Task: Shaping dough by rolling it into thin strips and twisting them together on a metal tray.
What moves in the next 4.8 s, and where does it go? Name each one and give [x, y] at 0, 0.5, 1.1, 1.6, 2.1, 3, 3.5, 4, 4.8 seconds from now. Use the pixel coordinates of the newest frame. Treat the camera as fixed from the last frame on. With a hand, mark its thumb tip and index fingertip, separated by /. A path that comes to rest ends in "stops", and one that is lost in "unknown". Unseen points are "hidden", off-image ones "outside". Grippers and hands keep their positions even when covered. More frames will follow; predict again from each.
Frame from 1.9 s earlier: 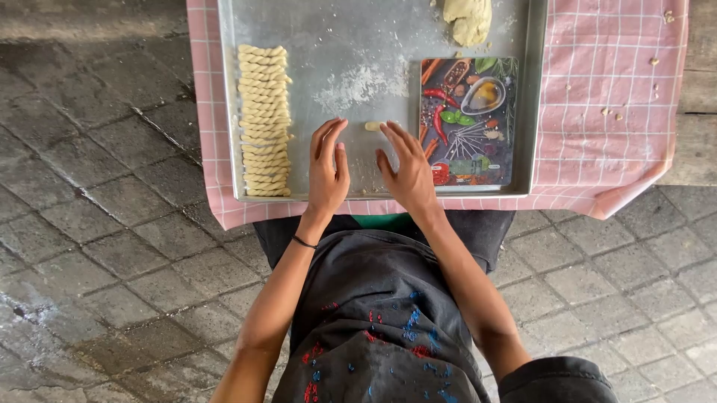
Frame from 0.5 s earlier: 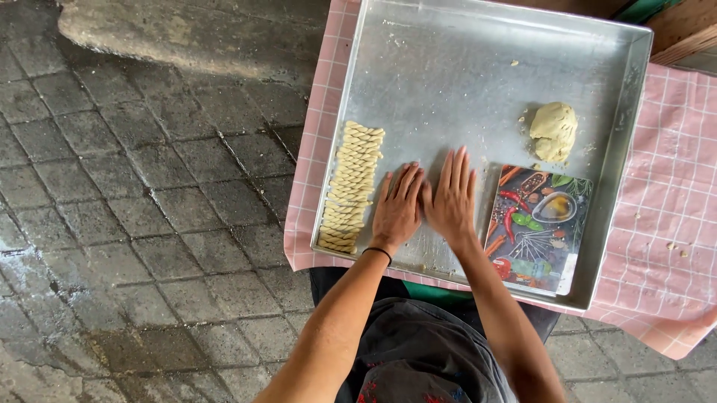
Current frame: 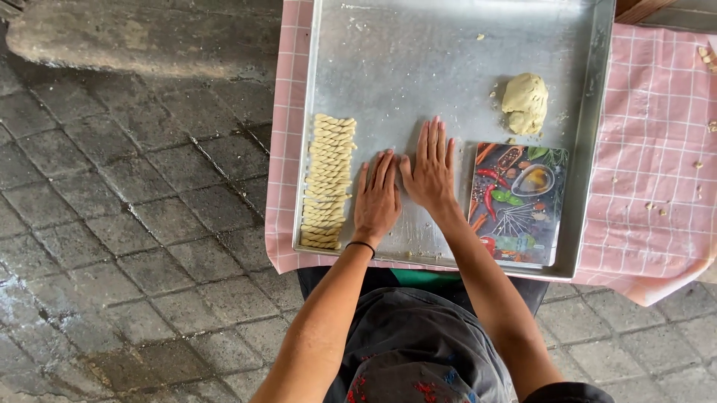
right hand: [404, 159]/[425, 124] [435, 165]/[441, 135] [421, 164]/[436, 140] [427, 158]/[425, 135] [424, 132]/[424, 109] [415, 167]/[428, 143] [419, 177]/[423, 153] [418, 124]/[422, 101] [418, 166]/[426, 140]

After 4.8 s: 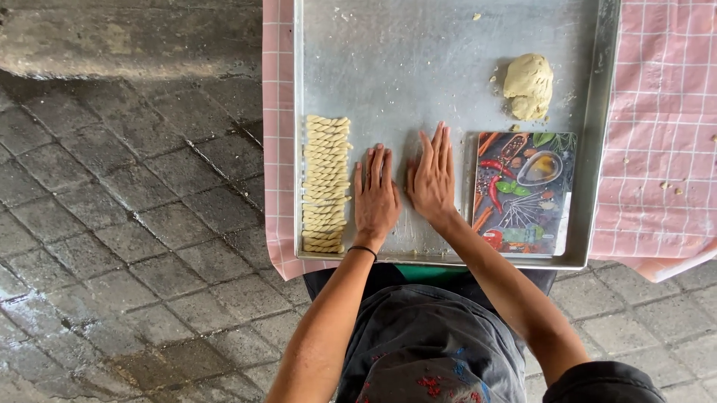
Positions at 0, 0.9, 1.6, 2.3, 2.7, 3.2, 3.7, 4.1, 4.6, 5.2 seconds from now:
small dough strip: hidden [423, 156] [422, 158] hidden hidden [409, 187] [413, 188] stops
left hand: [389, 180]/[389, 151] [389, 185]/[386, 151] [387, 187]/[386, 152] [389, 192]/[386, 151] [388, 189]/[387, 149] [389, 187]/[387, 149] [390, 186]/[387, 149] [404, 197]/[412, 171] [435, 199]/[415, 168] [433, 217]/[407, 186]
right hand: [414, 161]/[421, 134] [402, 96]/[413, 65] [407, 106]/[418, 78] [400, 127]/[421, 96] [390, 143]/[424, 104] [396, 176]/[428, 138] [393, 164]/[416, 129] [418, 218]/[428, 185] [417, 204]/[420, 164] [419, 226]/[434, 180]

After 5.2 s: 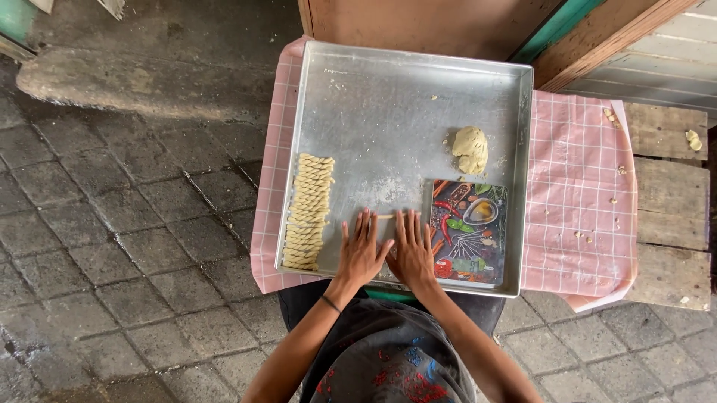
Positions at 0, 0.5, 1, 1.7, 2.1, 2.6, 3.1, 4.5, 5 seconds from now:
small dough strip: [385, 217] [393, 223] [393, 236] [396, 232] [393, 233] [391, 236] [390, 239] stops
left hand: [395, 239]/[377, 215] [391, 230]/[392, 228] [389, 238]/[386, 237] [397, 238]/[399, 223] [393, 238]/[392, 226] [392, 236]/[393, 232] [394, 234]/[392, 238] [377, 230]/[381, 235] [371, 229]/[374, 232]
right hand: [385, 252]/[398, 212] [398, 223]/[395, 219] [398, 239]/[398, 235] [403, 236]/[404, 227] [394, 246]/[396, 234] [399, 244]/[398, 238] [397, 251]/[399, 243] [401, 248]/[394, 245] [395, 239]/[394, 233]

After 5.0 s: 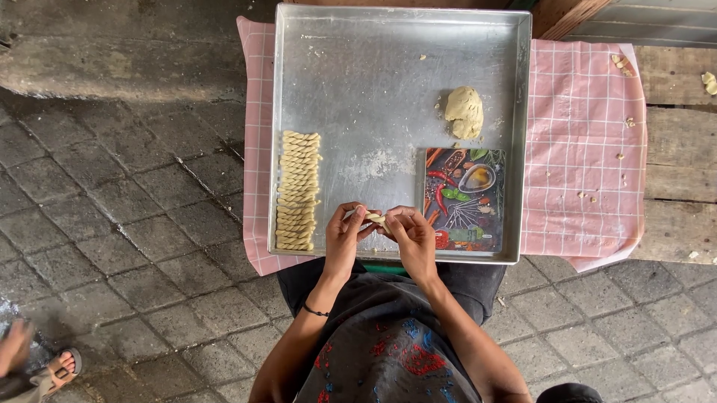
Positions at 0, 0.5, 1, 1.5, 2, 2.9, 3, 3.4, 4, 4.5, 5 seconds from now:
small dough strip: [376, 218] [376, 220] [376, 216] [363, 207] [361, 200] [309, 129] [309, 129] [313, 132] [302, 129] stops
left hand: [361, 207]/[366, 210] [355, 209]/[364, 213] [358, 212]/[364, 204] [350, 208]/[352, 202] [346, 202]/[348, 204] [293, 128]/[296, 128] [291, 129]/[293, 129] [302, 141]/[307, 128] [386, 240]/[390, 227] stops
right hand: [388, 216]/[386, 210] [377, 228]/[379, 213] [395, 215]/[387, 214] [376, 212]/[377, 206] [376, 207]/[374, 199] [321, 134]/[318, 126] [320, 133]/[317, 125] [319, 138]/[311, 131] [466, 128]/[484, 108] [464, 133]/[480, 121] [465, 134]/[477, 128]

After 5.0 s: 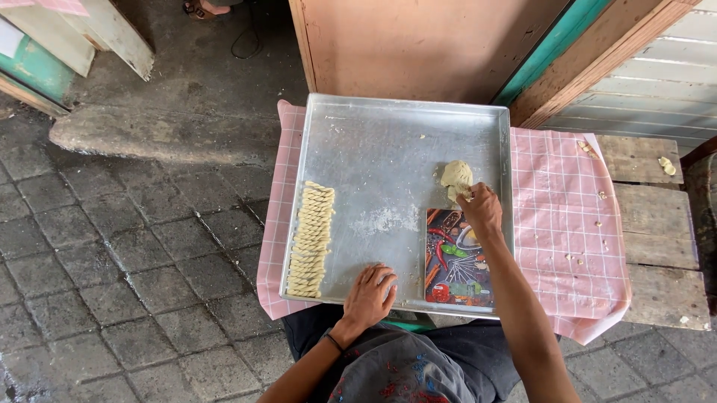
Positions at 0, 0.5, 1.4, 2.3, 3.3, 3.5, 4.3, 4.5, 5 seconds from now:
small dough ball: hidden hidden hidden hidden hidden hidden [473, 219] [461, 248] [462, 245]
right hand: [460, 197]/[470, 193] [465, 197]/[471, 193] [459, 174]/[467, 171] [476, 174]/[474, 172] [472, 184]/[475, 179] [469, 189]/[476, 180] [471, 218]/[473, 213] [463, 246]/[464, 240] [463, 189]/[471, 183]

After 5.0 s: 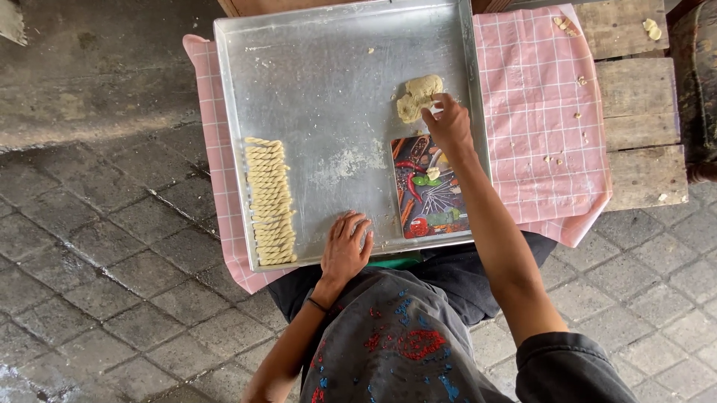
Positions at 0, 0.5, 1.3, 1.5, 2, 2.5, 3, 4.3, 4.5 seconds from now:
small dough ball: [434, 172] [434, 172] [434, 172] [434, 172] [433, 172] [379, 216] [377, 216] [378, 220] [379, 224]
left hand: [370, 232]/[369, 223] [372, 233]/[370, 223] [371, 232]/[369, 223] [372, 232]/[369, 223] [370, 233]/[368, 226] [379, 226]/[381, 202] [374, 223]/[373, 215] [377, 231]/[376, 225] [372, 227]/[375, 225]
right hand: [425, 108]/[433, 98] [425, 107]/[432, 103] [431, 118]/[432, 114] [434, 147]/[432, 144] [428, 177]/[429, 166] [373, 214]/[374, 224] [390, 215]/[386, 218] [373, 226]/[360, 231] [369, 232]/[372, 236]

